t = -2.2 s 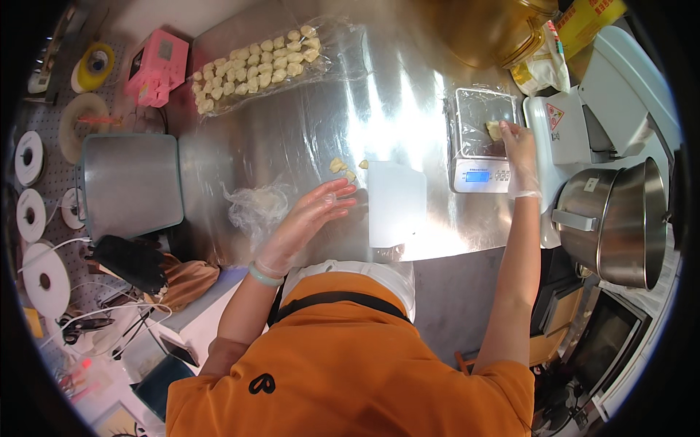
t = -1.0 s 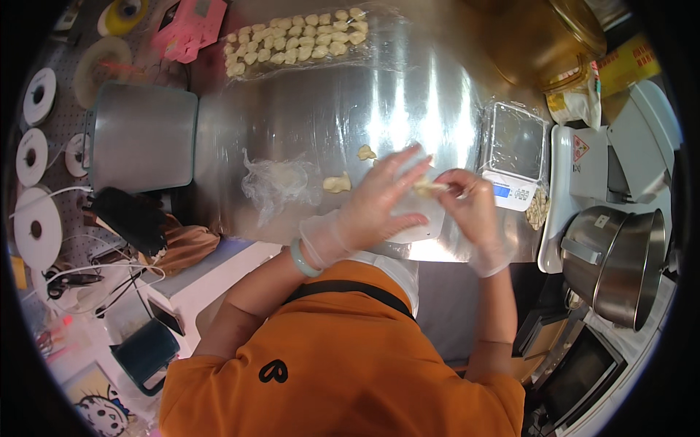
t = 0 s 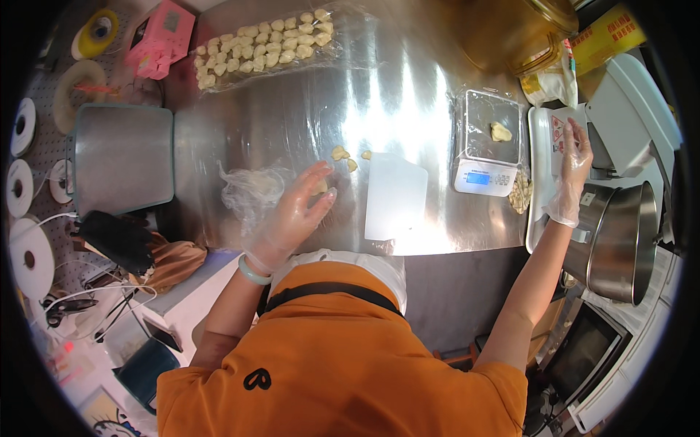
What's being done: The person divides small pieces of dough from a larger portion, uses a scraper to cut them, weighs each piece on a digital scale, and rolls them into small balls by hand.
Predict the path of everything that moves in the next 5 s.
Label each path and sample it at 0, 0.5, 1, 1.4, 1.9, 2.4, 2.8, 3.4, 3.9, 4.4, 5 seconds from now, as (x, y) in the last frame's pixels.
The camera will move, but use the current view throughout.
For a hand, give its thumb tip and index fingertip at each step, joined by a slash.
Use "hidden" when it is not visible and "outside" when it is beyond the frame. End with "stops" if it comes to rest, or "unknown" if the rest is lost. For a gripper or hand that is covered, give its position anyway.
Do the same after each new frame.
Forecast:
small pale dough piece: (500, 132) (500, 132) (360, 188) (328, 182) (307, 162) (315, 127) (358, 91) (338, 60) (327, 50) stops
left hand: (332, 198)/(332, 173) (318, 190)/(317, 165) (370, 202)/(371, 170) (337, 189)/(345, 167) (316, 174)/(322, 147) (320, 147)/(315, 103) (339, 73)/(339, 62) (334, 51)/(336, 47) (335, 62)/(336, 59) (341, 79)/(341, 69) (315, 140)/(316, 122)
right hand: (565, 124)/(565, 120) (511, 131)/(515, 127) (368, 201)/(366, 186) (332, 192)/(330, 179) (323, 160)/(317, 168) (320, 135)/(321, 135) (365, 95)/(366, 97) (336, 68)/(337, 69) (340, 62)/(341, 53) (348, 67)/(341, 55) (352, 173)/(336, 151)

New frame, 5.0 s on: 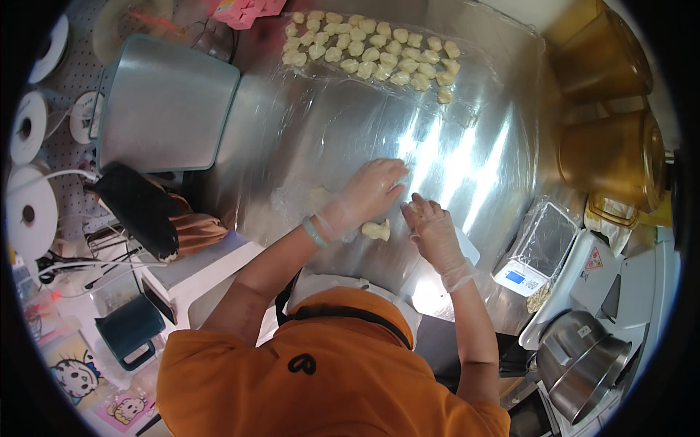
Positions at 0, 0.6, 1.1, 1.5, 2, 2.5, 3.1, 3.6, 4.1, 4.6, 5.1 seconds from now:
small pale dough piece: hidden hidden hidden hidden hidden hidden (412, 250) (413, 262) (553, 244) (554, 253) (555, 253)
oblong pale dough piece: (376, 229) (395, 234) (392, 231) (382, 230) (379, 238) (369, 232) stops
white plastic dough scraper: (443, 271) (439, 263) (443, 259) (391, 261) (392, 249) (438, 275) stops
left hand: (400, 188)/(407, 169) (386, 239)/(394, 227) (389, 238)/(393, 226) (386, 235)/(384, 224) (378, 245)/(382, 235) (410, 249)/(422, 242) (415, 243)/(424, 238) (414, 263)/(417, 253) (414, 266)/(426, 251) (374, 230)/(385, 219) (376, 232)/(386, 223)
right hand: (417, 229)/(412, 203) (441, 264)/(477, 256) (462, 257)/(479, 248) (404, 258)/(414, 239) (400, 245)/(411, 227) (459, 273)/(468, 257) (444, 272)/(469, 259) (414, 270)/(420, 262) (556, 250)/(563, 243) (425, 226)/(428, 220) (551, 247)/(559, 243)

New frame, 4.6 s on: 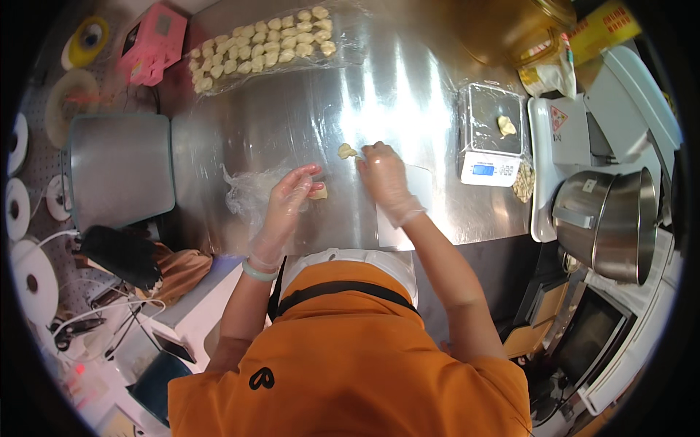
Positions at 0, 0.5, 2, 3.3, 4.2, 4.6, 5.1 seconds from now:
small pale dough piece: (505, 126) (507, 127) (507, 127) (332, 167) (253, 206) (255, 207) (236, 202)
left hand: (308, 179)/(317, 168) (312, 181)/(320, 172) (305, 180)/(314, 168) (307, 182)/(306, 158) (221, 204)/(223, 191) (227, 201)/(229, 192) (222, 195)/(216, 184)
right hand: (365, 164)/(367, 157) (500, 124)/(507, 118) (555, 114)/(554, 114) (310, 171)/(305, 169) (221, 101)/(212, 84) (234, 85)/(230, 64) (253, 85)/(252, 62)

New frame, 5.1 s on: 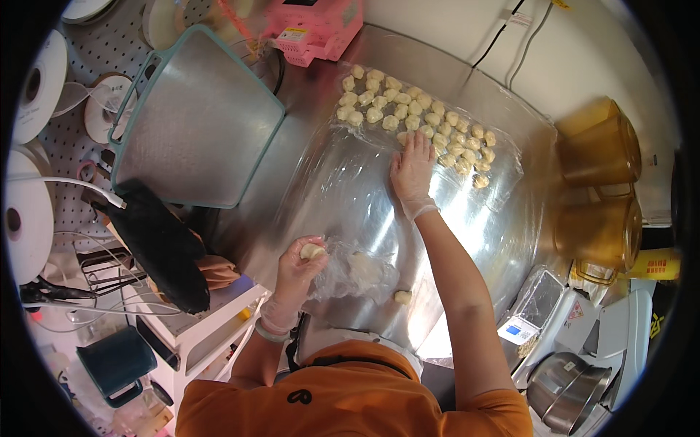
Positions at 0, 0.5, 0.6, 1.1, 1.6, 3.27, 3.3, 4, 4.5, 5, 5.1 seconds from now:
small pale dough piece: (312, 252) (317, 261) (318, 260) (334, 259) (377, 278) (499, 165) (498, 160) (504, 149) stops
clear plastic wrap sheet: (425, 122) (425, 122) (425, 122) (425, 122) (425, 122) (441, 135) (441, 133) (429, 137) stops
left hand: (323, 256)/(321, 240) (324, 261)/(328, 252) (325, 260)/(330, 250) (330, 260)/(339, 243) (381, 282)/(390, 273) (520, 189)/(527, 180) (522, 190)/(530, 182) (502, 230)/(508, 217) (425, 281)/(429, 263) (408, 295)/(414, 289) (415, 294)/(421, 288)
right hand: (396, 156)/(410, 134) (418, 169)/(435, 150) (423, 172)/(441, 154) (455, 179)/(477, 168) (382, 299)/(390, 277) (501, 175)/(501, 172) (500, 167)/(500, 164) (514, 155)/(518, 142) (464, 265)/(469, 243) (439, 285)/(440, 272) (444, 287)/(449, 271)

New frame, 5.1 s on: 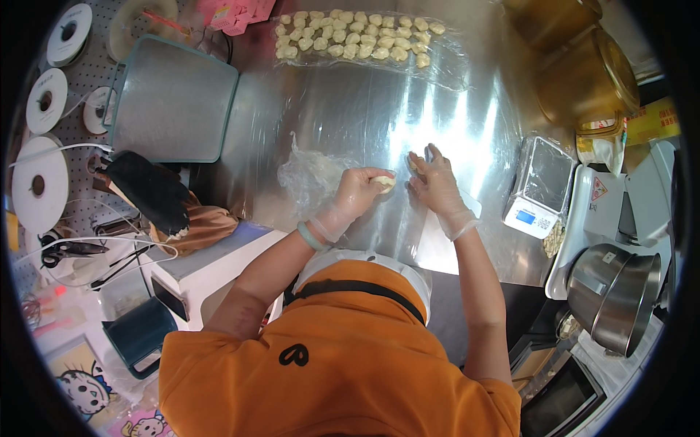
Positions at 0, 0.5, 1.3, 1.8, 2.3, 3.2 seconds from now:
oblong pale dough piece: (383, 184) (460, 201) (545, 184) (543, 187) (393, 204) (411, 209)
left hand: (385, 185)/(391, 179) (456, 233)/(463, 183) (396, 187)/(399, 168) (413, 199)/(416, 176) (403, 202)/(406, 199) (414, 205)/(419, 200)
right hand: (418, 174)/(417, 154) (468, 201)/(470, 192) (568, 189)/(572, 184) (545, 186)/(549, 182) (446, 221)/(480, 203) (462, 210)/(473, 206)

